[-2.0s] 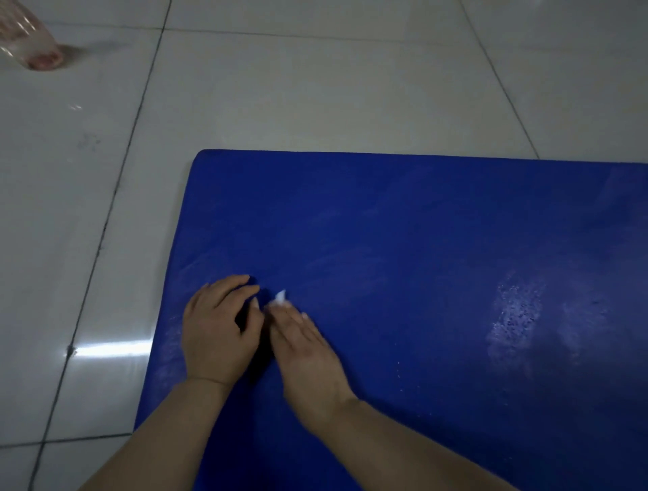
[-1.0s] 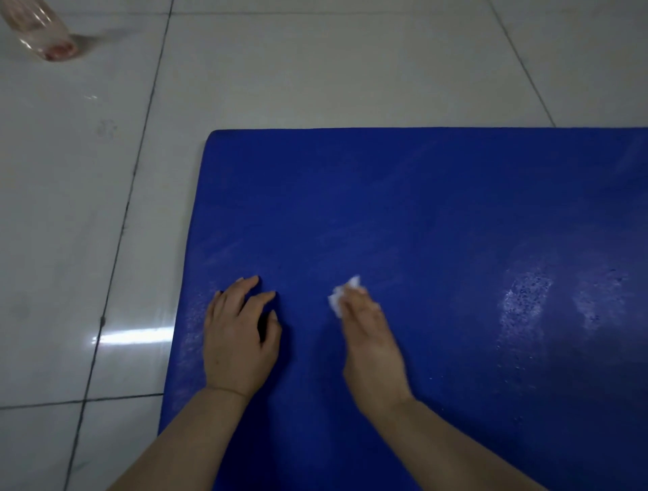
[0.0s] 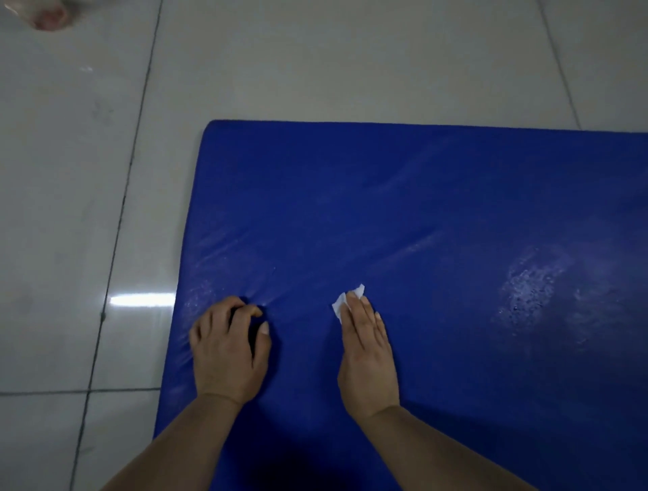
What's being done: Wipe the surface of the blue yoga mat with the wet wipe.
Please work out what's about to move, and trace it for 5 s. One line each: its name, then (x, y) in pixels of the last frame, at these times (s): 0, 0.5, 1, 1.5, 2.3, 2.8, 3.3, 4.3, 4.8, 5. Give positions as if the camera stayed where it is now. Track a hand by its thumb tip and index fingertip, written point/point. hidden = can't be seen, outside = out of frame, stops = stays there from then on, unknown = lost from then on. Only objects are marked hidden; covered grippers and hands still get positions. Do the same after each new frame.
white wet wipe: (347, 300) (348, 302) (282, 326) (296, 324) (376, 334) (381, 346) (323, 369) (267, 434) (257, 453) (295, 486)
left hand: (260, 323)/(254, 315) (258, 324)/(255, 314) (256, 342)/(255, 332) (262, 341)/(256, 329) (259, 339)/(254, 330) (254, 338)/(255, 330) (250, 397)/(248, 390) (240, 395)/(249, 389) (232, 393)/(246, 390) (231, 395)/(247, 393)
right hand: (354, 353)/(346, 299) (357, 342)/(346, 293) (291, 372)/(281, 325) (305, 381)/(297, 331) (363, 390)/(370, 341) (385, 402)/(386, 348) (344, 424)/(328, 372) outside/(257, 450) outside/(236, 468) outside

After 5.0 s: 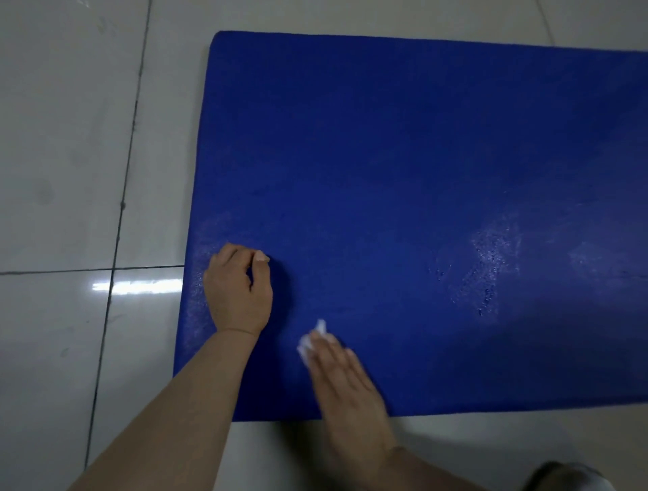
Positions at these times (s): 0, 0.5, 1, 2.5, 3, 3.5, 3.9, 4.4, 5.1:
white wet wipe: (315, 339) (290, 305) (289, 300) (378, 323) (361, 319) (383, 315) (414, 263) (390, 247) (407, 229)
left hand: (255, 253)/(266, 264) (253, 263)/(265, 274) (256, 281)/(269, 290) (319, 291)/(318, 306) (319, 289)/(316, 305) (318, 291)/(315, 306) (318, 288)/(316, 306) (317, 288)/(315, 306) (364, 235)/(348, 268)
right hand: (333, 384)/(310, 344) (302, 357)/(284, 322) (287, 353)/(278, 317) (395, 372)/(377, 325) (380, 364)/(363, 321) (398, 360)/(382, 316) (414, 315)/(408, 269) (396, 291)/(397, 243) (423, 263)/(415, 220)

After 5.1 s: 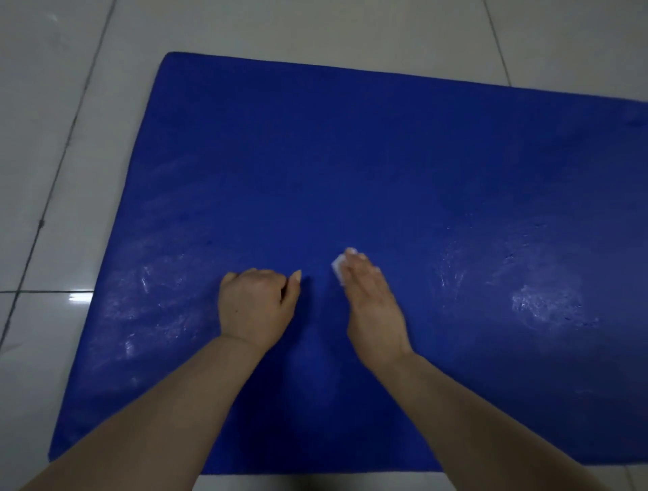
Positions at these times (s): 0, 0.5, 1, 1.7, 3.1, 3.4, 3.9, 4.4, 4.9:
white wet wipe: (343, 263) (351, 228) (351, 228) (374, 193) (369, 123) (357, 123) (328, 124) (318, 109) (317, 107)
left hand: (291, 269)/(273, 303) (288, 269)/(276, 304) (295, 261)/(279, 299) (286, 234)/(281, 270) (295, 226)/(287, 245) (295, 226)/(287, 243) (295, 227)/(287, 244) (295, 228)/(285, 243) (284, 181)/(276, 169)
right hand: (359, 299)/(350, 254) (372, 269)/(354, 228) (372, 275)/(346, 224) (391, 226)/(376, 183) (363, 152)/(366, 109) (373, 148)/(359, 106) (344, 153)/(334, 107) (319, 143)/(314, 97) (316, 142)/(313, 96)

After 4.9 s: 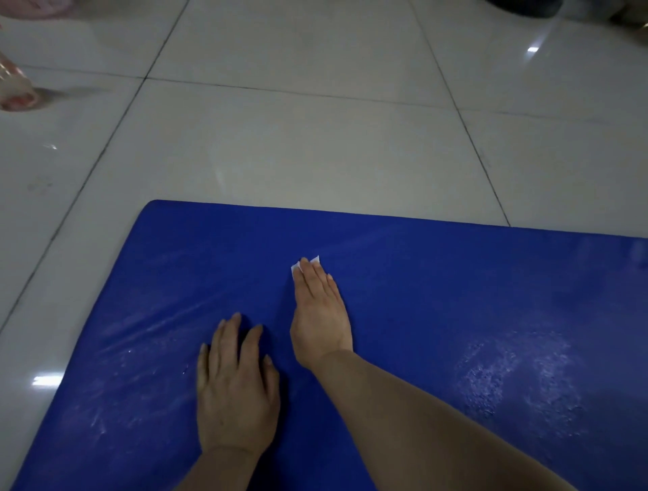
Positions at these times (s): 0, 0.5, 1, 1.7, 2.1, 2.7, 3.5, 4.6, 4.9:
white wet wipe: (305, 265) (317, 223) (348, 209) (348, 212) (363, 220) (390, 221) (388, 236) (360, 226) (435, 233)
left hand: (263, 360)/(256, 333) (262, 358)/(261, 327) (262, 357)/(262, 326) (262, 355)/(263, 326) (262, 355)/(261, 326) (261, 355)/(260, 326) (262, 352)/(258, 326) (298, 309)/(293, 286) (299, 308)/(294, 285)
right hand: (303, 301)/(300, 254) (307, 250)/(309, 209) (355, 229)/(350, 195) (345, 232)/(348, 198) (376, 249)/(365, 205) (391, 249)/(390, 210) (401, 269)/(391, 220) (367, 259)/(351, 219) (429, 263)/(437, 223)

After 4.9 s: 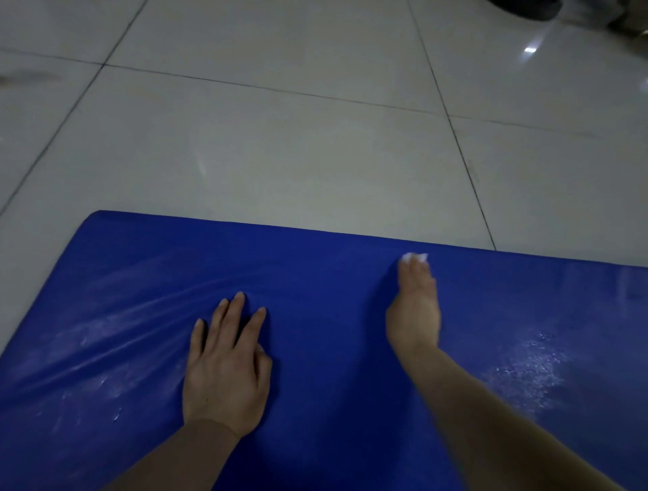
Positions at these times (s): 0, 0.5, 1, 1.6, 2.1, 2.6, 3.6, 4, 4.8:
white wet wipe: (414, 259) (414, 287) (378, 320) (325, 338) (377, 344) (378, 341) (351, 367) (272, 411) (349, 433)
left hand: (257, 345)/(255, 314) (259, 343)/(257, 314) (261, 333)/(258, 299) (242, 403)/(242, 361) (245, 404)/(245, 360) (242, 397)/(246, 346) (236, 413)/(236, 363) (234, 409)/(235, 355) (216, 481)/(220, 420)
right hand: (406, 292)/(417, 249) (393, 327)/(400, 284) (355, 360)/(376, 314) (330, 387)/(319, 333) (378, 395)/(375, 334) (384, 405)/(380, 334) (345, 433)/(356, 372) (275, 481)/(276, 415) outside/(336, 443)

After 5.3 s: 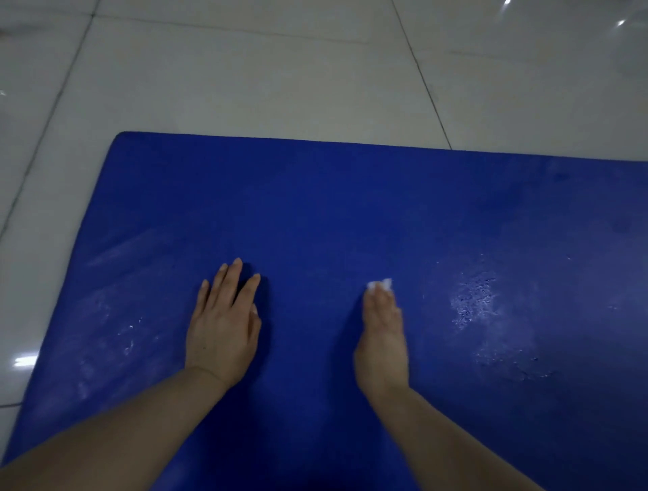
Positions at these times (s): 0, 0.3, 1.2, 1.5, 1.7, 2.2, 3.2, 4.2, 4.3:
white wet wipe: (380, 285) (336, 302) (300, 346) (407, 332) (308, 363) (308, 369) (306, 433) (401, 444) (421, 438)
left hand: (248, 305)/(248, 282) (242, 347)/(244, 319) (245, 345)/(243, 318) (244, 345)/(242, 316) (241, 349)/(242, 317) (229, 379)/(230, 345) (244, 398)/(248, 354) (291, 393)/(294, 345) (298, 388)/(301, 340)
right hand: (374, 332)/(381, 283) (346, 370)/(337, 309) (310, 414)/(299, 350) (407, 397)/(405, 336) (315, 439)/(306, 368) (315, 447)/(305, 376) outside/(299, 441) outside/(396, 445) outside/(417, 439)

